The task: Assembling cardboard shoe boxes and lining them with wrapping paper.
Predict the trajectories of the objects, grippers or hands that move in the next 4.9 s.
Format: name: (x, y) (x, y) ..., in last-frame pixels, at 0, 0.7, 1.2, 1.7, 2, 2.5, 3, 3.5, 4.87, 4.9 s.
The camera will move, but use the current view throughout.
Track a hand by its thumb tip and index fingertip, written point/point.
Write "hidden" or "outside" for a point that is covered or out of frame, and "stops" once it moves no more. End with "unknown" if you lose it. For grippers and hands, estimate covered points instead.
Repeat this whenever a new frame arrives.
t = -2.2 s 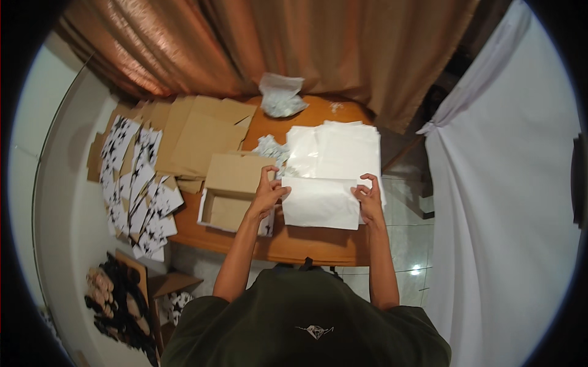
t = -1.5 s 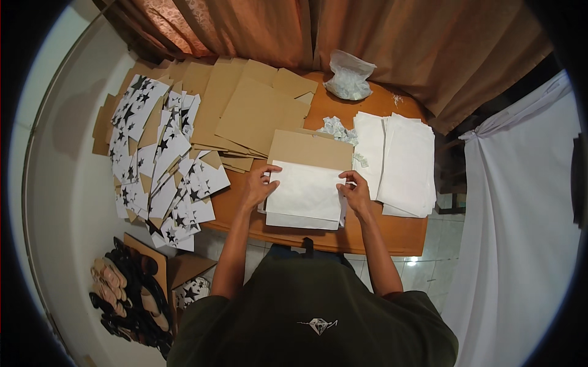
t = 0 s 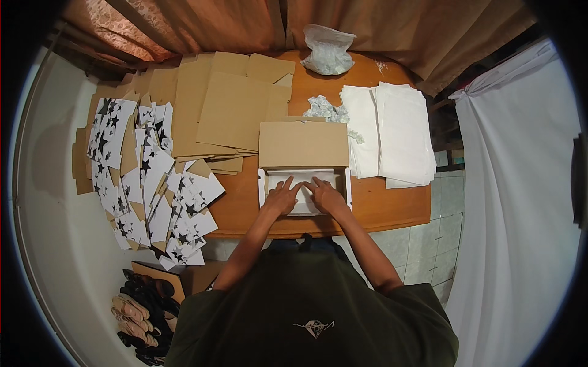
star-patterned cardboard shoe box: (304, 177) (304, 177) (304, 177) (304, 177) (306, 177) (309, 142) stops
white wrapping paper sheet: (302, 193) (303, 193) (304, 193) (305, 193) (305, 193) (306, 193) (306, 191) (330, 173) (301, 180) (302, 180)
left hand: (295, 200)/(301, 184) (293, 204)/(297, 183) (292, 203)/(297, 182) (293, 204)/(286, 189) (295, 202)/(290, 185) (302, 189)/(285, 179) (302, 196)/(294, 184) (297, 172)/(272, 156) (255, 164)/(253, 157) (256, 166)/(255, 158)
right hand: (314, 196)/(307, 182) (313, 195)/(307, 191) (315, 192)/(307, 184) (316, 191)/(310, 181) (314, 195)/(310, 186) (305, 196)/(307, 185) (320, 179)/(321, 177) (346, 167)/(344, 160) (358, 173)/(360, 171) (358, 173)/(360, 172)

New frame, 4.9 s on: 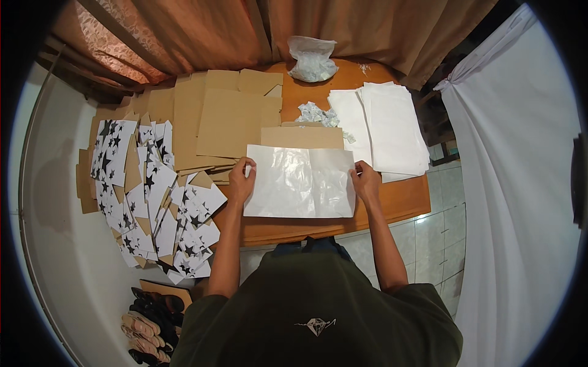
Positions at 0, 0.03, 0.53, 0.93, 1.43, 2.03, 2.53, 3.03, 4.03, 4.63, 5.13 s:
star-patterned cardboard shoe box: (301, 142) (301, 142) (301, 142) (301, 142) (301, 142) (301, 142) (301, 142) (301, 142) (305, 176) (299, 178) (300, 178)
white wrapping paper sheet: (300, 182) (300, 182) (303, 183) (301, 182) (303, 192) stops
left hand: (254, 171)/(252, 165) (255, 172)/(253, 165) (263, 176)/(263, 166) (291, 202)/(291, 183) (294, 205)/(294, 187) (286, 193)/(293, 181) (289, 192)/(296, 183) (284, 195)/(293, 179) (280, 200)/(293, 180) (283, 203)/(289, 183) (285, 201)/(284, 190)
right hand: (353, 170)/(355, 168) (353, 170)/(355, 169) (350, 169)/(354, 161) (310, 197)/(310, 185) (315, 200)/(316, 183) (322, 190)/(317, 180) (318, 193)/(315, 191) (319, 192)/(312, 179) (323, 196)/(315, 179) (319, 192)/(311, 179) (316, 194)/(315, 188)

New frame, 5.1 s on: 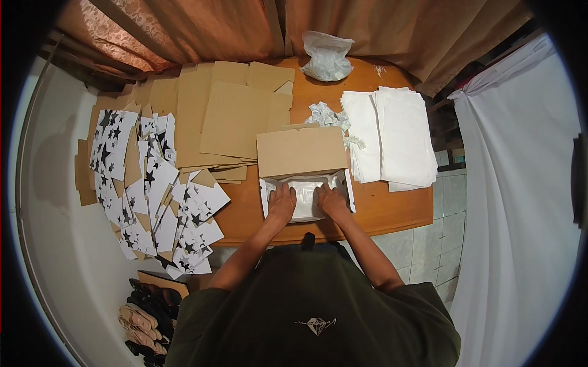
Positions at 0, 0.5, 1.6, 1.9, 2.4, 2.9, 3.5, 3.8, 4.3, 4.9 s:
small silica gel packet: hidden hidden hidden hidden (358, 146) (350, 147) (358, 149) (338, 166) (303, 192) hidden
left hand: (288, 202)/(288, 191) (288, 207)/(286, 203) (300, 198)/(298, 183) (309, 191)/(303, 176) (348, 159)/(344, 150) (344, 148)/(341, 144) (356, 149)/(353, 148) (335, 165)/(333, 166) (297, 195)/(296, 191) (280, 176)/(276, 170)
right hand: (320, 197)/(319, 190) (319, 204)/(318, 200) (317, 197)/(322, 184) (338, 191)/(343, 179) (361, 160)/(364, 153) (352, 151)/(356, 146) (359, 150)/(359, 148) (340, 166)/(340, 164) (309, 195)/(312, 189) (315, 182)/(318, 177)

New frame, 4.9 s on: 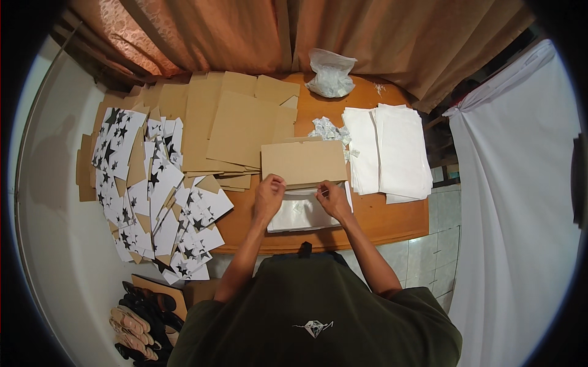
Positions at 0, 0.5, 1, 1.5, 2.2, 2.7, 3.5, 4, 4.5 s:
star-patterned cardboard shoe box: (306, 191) (305, 190) (305, 192) (302, 203) (305, 202) (307, 199) (305, 191) stops
left hand: (283, 185)/(280, 179) (267, 164)/(253, 151) (262, 164)/(255, 154) (277, 210)/(278, 203) (293, 224)/(296, 213) (293, 215)/(296, 205) stops
right hand: (317, 192)/(320, 187) (335, 160)/(347, 148) (353, 152)/(352, 157) (330, 199)/(332, 194) (315, 222)/(317, 212) (313, 226)/(316, 218) (313, 222)/(316, 212) stops

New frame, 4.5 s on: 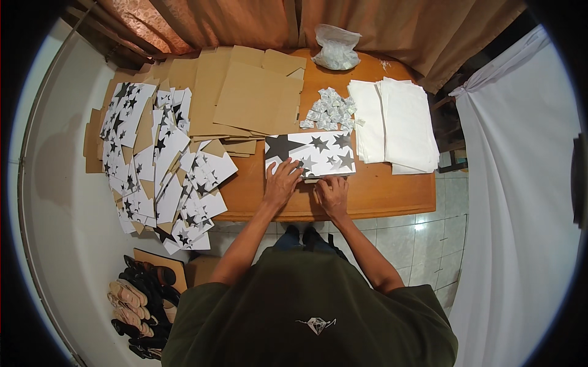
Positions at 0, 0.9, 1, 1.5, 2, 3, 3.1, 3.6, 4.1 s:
right hand: (318, 186)/(320, 179) (319, 188)/(322, 181) (319, 188)/(322, 180) (321, 182)/(321, 173) (318, 180)/(320, 171) (319, 182)/(318, 171) (318, 180)/(318, 170) (318, 181)/(319, 170) (320, 170)/(318, 160)

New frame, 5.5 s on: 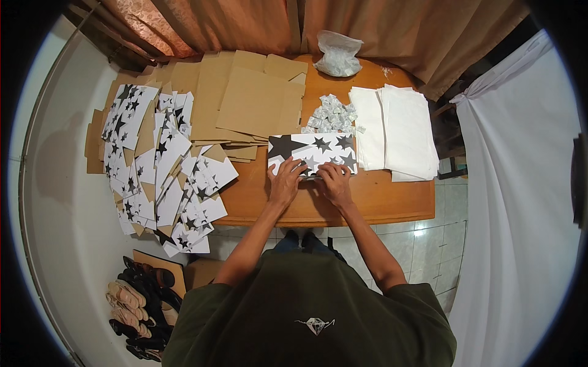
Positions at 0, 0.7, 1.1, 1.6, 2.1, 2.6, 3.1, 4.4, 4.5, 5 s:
star-patterned cardboard shoe box: (312, 157) (312, 157) (312, 157) (312, 156) (311, 156) (310, 156) (312, 157) (314, 166) (312, 170) (309, 169)
left hand: (299, 178)/(305, 167) (304, 176)/(304, 172) (302, 176)/(304, 171) (303, 176)/(303, 173) (307, 180)/(304, 173) (304, 181)/(302, 174) (298, 183)/(297, 170) (280, 165)/(269, 159) (278, 165)/(266, 160) (283, 177)/(266, 160)
right hand: (317, 181)/(318, 172) (321, 188)/(316, 178) (320, 188)/(313, 179) (317, 187)/(313, 178) (316, 182)/(314, 173) (317, 180)/(318, 170) (322, 181)/(327, 169) (351, 165)/(360, 158) (352, 165)/(361, 158) (342, 170)/(353, 160)

